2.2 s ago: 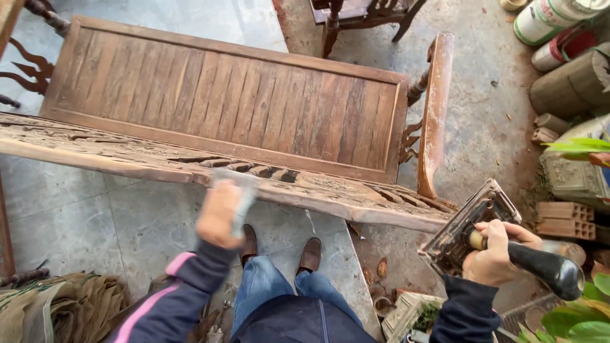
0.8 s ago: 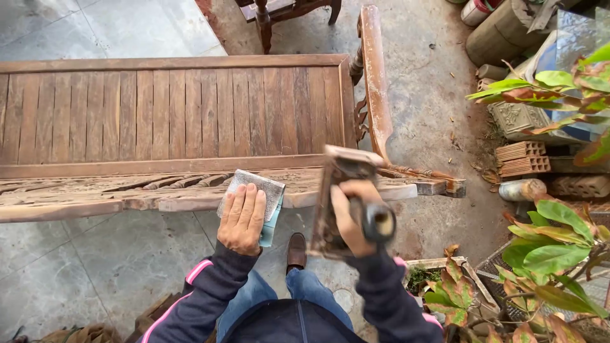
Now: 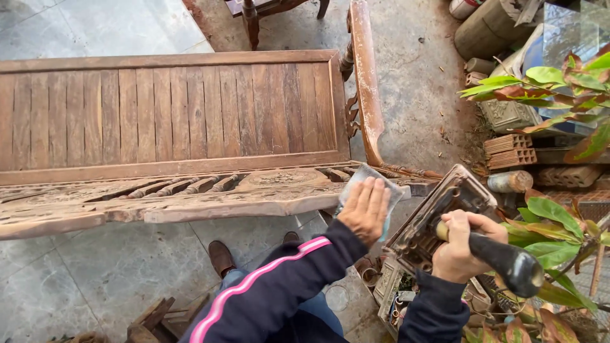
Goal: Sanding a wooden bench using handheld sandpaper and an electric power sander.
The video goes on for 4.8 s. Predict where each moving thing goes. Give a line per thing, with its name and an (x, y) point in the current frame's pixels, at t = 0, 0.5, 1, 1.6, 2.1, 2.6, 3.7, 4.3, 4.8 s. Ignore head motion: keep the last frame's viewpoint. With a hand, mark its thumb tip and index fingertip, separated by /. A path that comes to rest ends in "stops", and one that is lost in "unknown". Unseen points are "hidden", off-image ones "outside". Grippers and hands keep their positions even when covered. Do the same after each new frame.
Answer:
folded grey and blue sandpaper: (372, 195) (399, 188) (402, 188) (395, 188) (218, 208) stops
power sander with black handle: (453, 229) (469, 242) (471, 251) (460, 246) (338, 212) (346, 184) (326, 220) (343, 184) (350, 206)
left hand: (375, 212)/(379, 189) (406, 203)/(406, 183) (410, 208)/(409, 187) (406, 209)/(403, 190) (225, 226)/(224, 200) (228, 226)/(224, 200) (227, 222)/(224, 198) stops
right hand: (461, 211)/(476, 217) (484, 229)/(493, 237) (485, 236)/(497, 246) (480, 236)/(487, 243) (328, 203)/(336, 201) (335, 177)/(342, 178) (317, 210)/(324, 210) (330, 171)/(342, 170) (339, 194)/(346, 195)

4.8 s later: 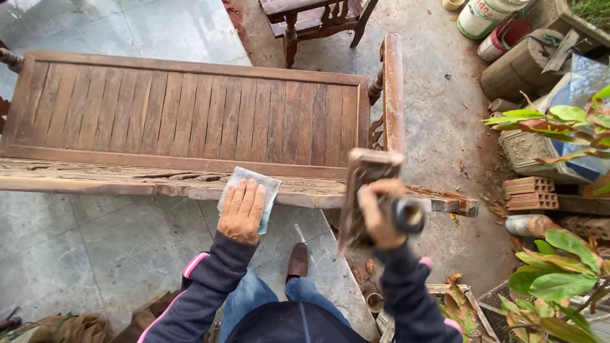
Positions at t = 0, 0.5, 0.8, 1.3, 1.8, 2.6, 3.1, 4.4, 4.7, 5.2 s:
folded grey and blue sandpaper: (252, 195) (331, 206) (348, 204) (377, 202) (396, 202) (268, 194) (261, 194) (260, 197) (263, 198) (193, 193)
power sander with black handle: (374, 203) (436, 213) (439, 225) (482, 278) (479, 277) (427, 218) (421, 214) (397, 215) (337, 207) (329, 212)
left hand: (259, 209)/(259, 186) (331, 221)/(340, 201) (353, 220)/(358, 203) (378, 220)/(385, 203) (393, 223)/(404, 208) (265, 210)/(276, 191) (258, 203)/(265, 184) (257, 204)/(263, 185) (261, 205)/(267, 185) (194, 206)/(195, 185)
right hand: (364, 192)/(371, 192) (427, 198)/(435, 200) (435, 209)/(447, 212) (490, 264)/(498, 271) (490, 264)/(500, 268) (423, 202)/(430, 206) (410, 205)/(420, 205) (388, 208)/(395, 206) (339, 196)/(345, 195) (325, 199)/(332, 197)

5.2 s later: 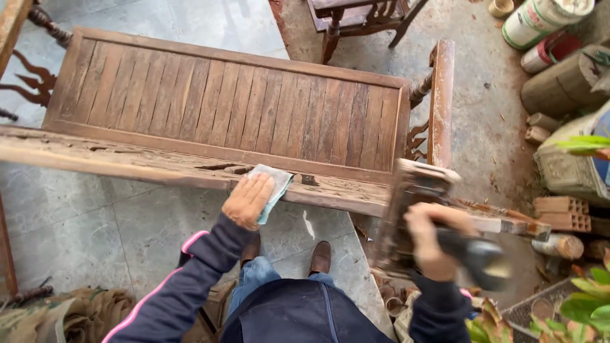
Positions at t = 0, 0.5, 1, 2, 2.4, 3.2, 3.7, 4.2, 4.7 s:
folded grey and blue sandpaper: (267, 189) (214, 174) (210, 173) (273, 192) (270, 194) (270, 193) (266, 192) stops
power sander with black handle: (422, 225) (296, 198) (340, 206) (379, 189) (378, 205) (362, 227) (338, 201) (314, 192) (368, 201)
left hand: (265, 201)/(270, 181) (217, 187)/(225, 165) (212, 185)/(219, 165) (274, 209)/(278, 186) (274, 211)/(276, 187) (273, 208)/(277, 186) (267, 209)/(270, 185) stops
right hand: (417, 212)/(427, 211) (287, 191)/(290, 189) (342, 195)/(348, 195) (370, 177)/(377, 180) (372, 188)/(379, 190) (354, 213)/(358, 212) (331, 188)/(338, 189) (307, 180)/(313, 180) (360, 187)/(367, 189)

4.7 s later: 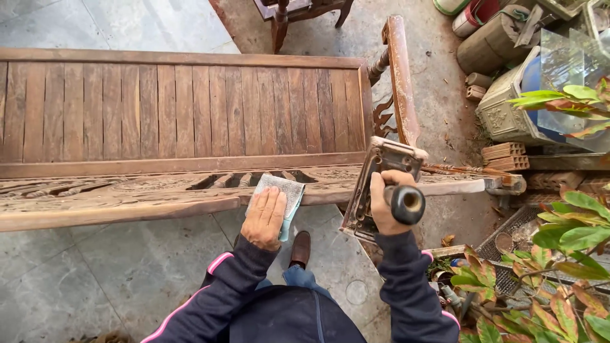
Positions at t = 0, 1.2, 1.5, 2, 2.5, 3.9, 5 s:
folded grey and blue sandpaper: (277, 202) (273, 198) (225, 189) (186, 189) stops
power sander with black handle: (386, 192) (359, 210) (382, 197) (316, 205) (292, 212) (266, 189) (307, 201)
left hand: (281, 217)/(280, 194) (273, 209)/(273, 190) (230, 203)/(223, 177) (198, 197)/(189, 176) stops
right hand: (375, 180)/(383, 181) (350, 200)/(356, 200) (374, 184)/(380, 185) (303, 197)/(308, 196) (274, 202)/(278, 203) (249, 175)/(253, 176) (296, 192)/(299, 190)

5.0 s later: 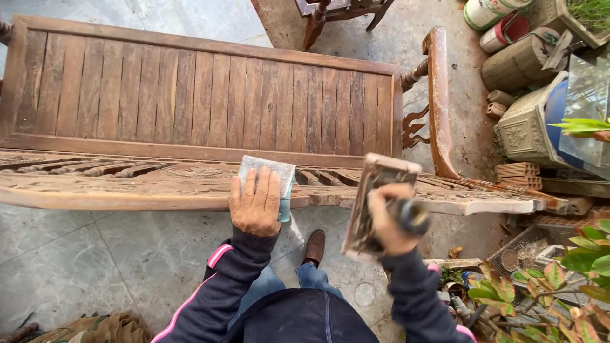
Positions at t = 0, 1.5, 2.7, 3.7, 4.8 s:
folded grey and blue sandpaper: (266, 185) (266, 185) (267, 184) (268, 183) (352, 199)
power sander with black handle: (385, 208) (398, 219) (421, 212) (389, 208) (454, 197)
left hand: (275, 194)/(273, 173) (274, 197)/(274, 174) (277, 190)/(273, 172) (276, 195)/(277, 174) (361, 211)/(355, 193)
right hand: (374, 197)/(378, 196) (389, 209)/(398, 210) (411, 203)/(417, 203) (379, 195)/(384, 197) (436, 194)/(442, 192)

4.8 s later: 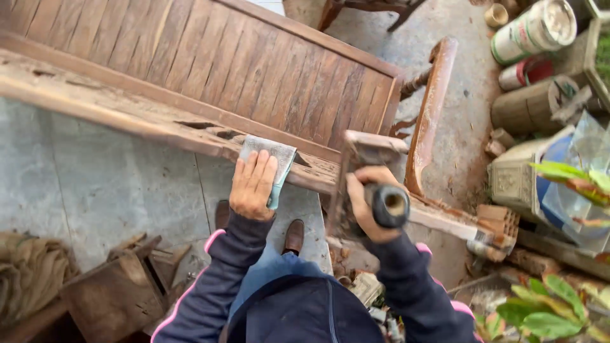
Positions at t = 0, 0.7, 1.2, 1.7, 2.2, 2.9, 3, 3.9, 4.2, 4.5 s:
power sander with black handle: (369, 190) (391, 206) (378, 212) (374, 213) (397, 218) (397, 201) (414, 230) (394, 212) (375, 209) (335, 182)
right hand: (351, 181)/(357, 180) (370, 191)/(378, 193) (360, 205)/(366, 206) (354, 203)/(362, 203) (376, 204)/(382, 207) (380, 191)/(387, 192) (389, 211)/(395, 212) (375, 198)/(380, 198) (355, 191)/(362, 192) (323, 169)/(331, 170)

